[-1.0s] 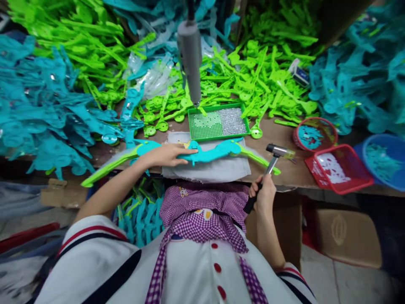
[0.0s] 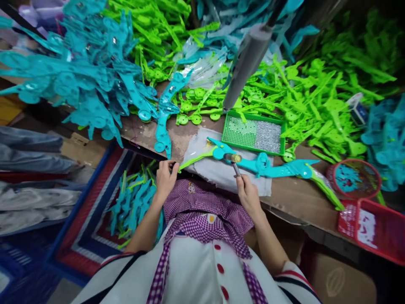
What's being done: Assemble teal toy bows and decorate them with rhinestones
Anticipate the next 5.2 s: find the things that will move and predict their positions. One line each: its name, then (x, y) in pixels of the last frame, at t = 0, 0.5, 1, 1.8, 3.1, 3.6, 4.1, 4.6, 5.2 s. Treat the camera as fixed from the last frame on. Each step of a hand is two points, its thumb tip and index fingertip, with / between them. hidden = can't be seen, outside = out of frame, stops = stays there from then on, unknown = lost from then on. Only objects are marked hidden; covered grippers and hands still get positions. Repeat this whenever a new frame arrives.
small hammer with black handle: (237, 170) (230, 168) (235, 162) (232, 160) (190, 118) stops
teal toy bow with green limbs: (261, 165) (259, 165) (260, 167) (258, 169) (253, 171) (253, 159) (248, 153) (240, 164) (239, 159)
left hand: (177, 164)/(174, 163) (183, 165)/(183, 174) (182, 163)/(180, 174) (183, 162)/(180, 173) (174, 158)/(168, 173) (157, 145)/(164, 166) (217, 175)/(214, 172) unknown
right hand: (237, 178)/(234, 179) (231, 176)/(233, 181) (232, 173)/(235, 178) (231, 168)/(236, 172) (197, 120)/(196, 112) (234, 159)/(228, 144) (230, 158)/(221, 148) (219, 165)/(215, 159) (261, 168)/(254, 159)

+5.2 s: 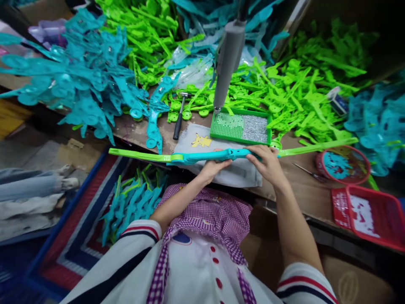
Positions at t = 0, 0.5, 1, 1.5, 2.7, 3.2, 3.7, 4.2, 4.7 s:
teal toy bow with green limbs: (229, 154) (218, 159) (207, 157) (207, 160) (206, 163) (186, 209) (173, 210) (145, 224) (122, 231)
left hand: (233, 161)/(227, 154) (215, 155)/(217, 154) (202, 153)/(216, 164) (157, 161)/(157, 154) (211, 164)/(213, 161) (199, 219)/(200, 206) (175, 210)/(179, 205) unknown
right hand: (246, 155)/(241, 149) (251, 160)/(249, 149) (255, 172)/(256, 163) (261, 166)/(260, 161) (248, 165)/(248, 158) unknown

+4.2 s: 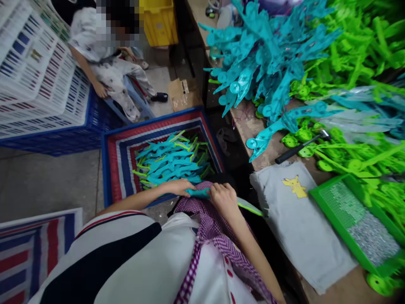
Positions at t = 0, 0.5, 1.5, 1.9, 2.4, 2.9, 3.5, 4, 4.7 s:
teal toy bow with green limbs: (199, 193) (161, 167) (172, 150) (172, 150) (168, 144) stops
right hand: (209, 190)/(211, 192) (215, 190)/(211, 189) (218, 197)/(214, 199) (247, 209)/(245, 203) (253, 183)/(266, 174) (249, 191)/(267, 176) (247, 185)/(264, 174) (250, 182)/(256, 171) (302, 171)/(297, 163)

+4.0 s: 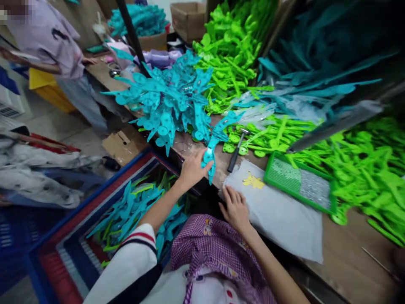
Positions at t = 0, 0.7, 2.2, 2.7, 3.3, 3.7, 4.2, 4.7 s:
teal bow body half shell: (218, 133) (217, 134) (254, 119) (257, 134) (280, 129) (256, 160) (272, 205) (281, 217)
thin purple string: hidden hidden hidden hidden hidden hidden (269, 207) (300, 205)
left hand: (207, 162)/(204, 150) (215, 173)/(211, 159) (244, 176)/(243, 152) (209, 126)/(198, 112) (203, 119)/(196, 103) (223, 115)/(218, 110) (243, 212)/(235, 214) (270, 183)/(267, 185)
right hand: (222, 203)/(222, 190) (245, 183)/(239, 176) (247, 164)/(241, 157) (253, 167)/(247, 162) (271, 175)/(263, 168) (269, 210)/(260, 197) (312, 259)/(295, 244) (326, 241)/(317, 238)

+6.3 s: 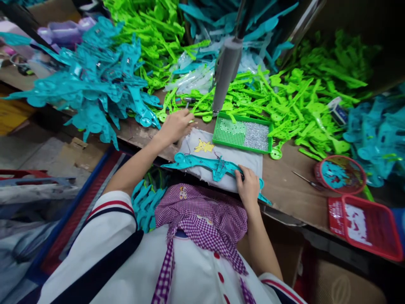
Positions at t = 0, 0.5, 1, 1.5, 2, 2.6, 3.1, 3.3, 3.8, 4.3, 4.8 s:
teal bow body half shell: (218, 169) (219, 170) (217, 169) (219, 166) (220, 165) (216, 166) (216, 166) (215, 163) (213, 161) (219, 163) (219, 164)
green plastic bow limb: hidden hidden hidden hidden hidden hidden hidden hidden hidden (162, 139) (200, 149)
thin purple string: (220, 158) (220, 158) (220, 158) (228, 154) (232, 152) (260, 159) (284, 164) stops
left hand: (192, 126)/(192, 126) (220, 161)/(227, 160) (190, 163)/(193, 157) (197, 153)/(199, 155) (197, 141)/(199, 142) (172, 156)/(175, 155) (172, 154)/(172, 150) (185, 138)/(184, 129) (193, 122)/(193, 123) (178, 156)/(177, 155) (206, 172)/(202, 160)
right hand: (236, 172)/(237, 167) (238, 135)/(228, 125) (305, 161)/(325, 157) (230, 161)/(232, 153) (239, 156)/(237, 151) (255, 160)/(258, 168) (265, 157)/(264, 160) (242, 134)/(237, 133) (204, 166)/(200, 164) (206, 164)/(204, 157) (204, 161)/(204, 155)

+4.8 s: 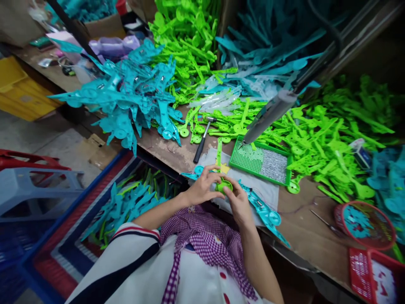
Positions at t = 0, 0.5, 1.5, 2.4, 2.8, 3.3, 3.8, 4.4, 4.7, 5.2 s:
small hammer with black handle: (202, 140) (201, 131) stops
teal bow body half shell: (239, 191) (239, 191) (238, 190) (237, 189) (237, 189) (237, 189) (240, 190) (246, 191) (254, 198) (257, 199)
green plastic bow limb: (220, 171) (218, 165) (201, 158) (197, 158) (197, 158) (197, 158) (196, 159) (199, 165) (207, 169) (209, 169)
left hand: (224, 196)/(222, 183) (192, 150)/(197, 143) (198, 168)/(201, 165) (216, 292)/(221, 291) (226, 299)/(229, 302) (234, 250)/(238, 255) (198, 171)/(197, 165) (203, 181)/(200, 175) (209, 188)/(206, 182) (213, 198)/(214, 190)
right hand: (223, 185)/(222, 176) (225, 179)/(225, 175) (211, 159)/(208, 158) (204, 157)/(205, 152) (213, 158)/(210, 157) (226, 165)/(223, 164) (204, 161)/(200, 155) (208, 176)/(206, 165) (213, 184)/(210, 172) (228, 199)/(229, 184)

